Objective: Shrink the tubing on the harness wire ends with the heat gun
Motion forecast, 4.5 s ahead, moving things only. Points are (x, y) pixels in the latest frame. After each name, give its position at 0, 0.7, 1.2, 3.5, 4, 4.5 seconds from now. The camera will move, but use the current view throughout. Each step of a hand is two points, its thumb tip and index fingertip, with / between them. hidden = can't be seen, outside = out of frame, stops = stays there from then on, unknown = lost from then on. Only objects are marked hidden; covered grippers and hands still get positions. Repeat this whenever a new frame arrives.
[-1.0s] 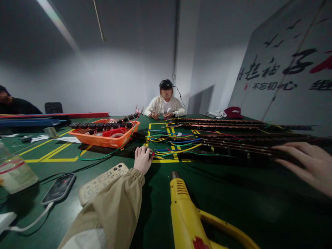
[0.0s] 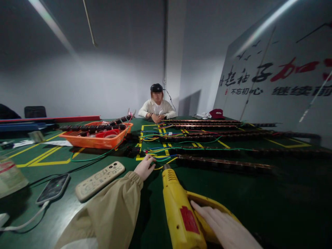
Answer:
yellow heat gun: (181, 209) (170, 213) (161, 217) (153, 214) stops
short black harness with colored wires: (206, 162) (203, 166) (200, 166) (201, 164) stops
left hand: (155, 164)/(157, 163) (146, 173)/(145, 175) (142, 173)/(141, 175) (143, 169)/(141, 170) stops

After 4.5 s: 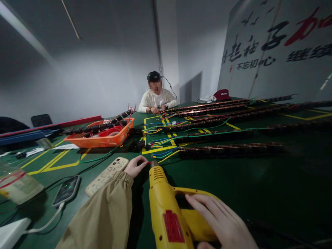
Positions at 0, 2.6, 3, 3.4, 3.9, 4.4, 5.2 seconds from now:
yellow heat gun: (167, 210) (167, 210) (157, 207) (157, 207) (159, 207) (164, 204) (193, 194)

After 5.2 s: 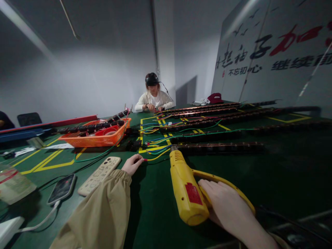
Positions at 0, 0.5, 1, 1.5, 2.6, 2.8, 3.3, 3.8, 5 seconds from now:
yellow heat gun: (187, 187) (167, 195) (148, 198) (173, 192) (167, 190) (158, 196) (148, 201) (168, 193) (161, 199)
right hand: (210, 199)/(197, 188) (189, 212)/(178, 196) (171, 218)/(165, 204) (195, 204)/(188, 194) (188, 205)/(182, 194) (180, 213)/(173, 200) (169, 217)/(166, 205) (188, 209)/(186, 198) (183, 218)/(178, 205)

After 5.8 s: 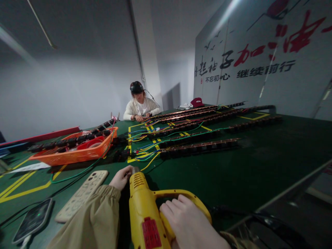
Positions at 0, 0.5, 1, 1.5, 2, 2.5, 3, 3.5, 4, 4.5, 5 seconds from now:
yellow heat gun: (145, 215) (146, 219) (148, 220) (161, 211) (178, 205) (170, 205) (148, 214) (142, 218) (165, 209) (178, 199) (163, 210)
right hand: (169, 232)/(164, 220) (171, 236)/(165, 224) (172, 236)/(168, 225) (184, 221)/(177, 212) (201, 214)/(192, 207) (194, 221)/(184, 209) (172, 231)/(165, 217) (170, 232)/(159, 216) (196, 224)/(182, 206) (206, 214)/(192, 198) (192, 232)/(176, 205)

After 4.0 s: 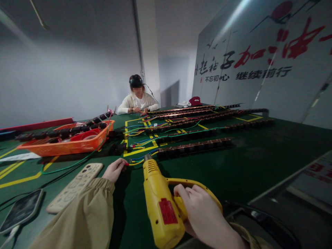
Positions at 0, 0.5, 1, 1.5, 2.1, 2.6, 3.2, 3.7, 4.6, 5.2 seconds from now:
yellow heat gun: (160, 201) (172, 193) (157, 203) (141, 209) (136, 210) (166, 196) (167, 194) (147, 205) (150, 203) (171, 190)
right hand: (189, 216)/(176, 199) (199, 207)/(187, 192) (185, 223)/(171, 198) (167, 224)/(155, 204) (158, 222)/(155, 212) (187, 207)/(181, 200) (190, 210)/(180, 197) (173, 224)/(161, 208) (174, 214)/(166, 205) (192, 202)/(183, 192)

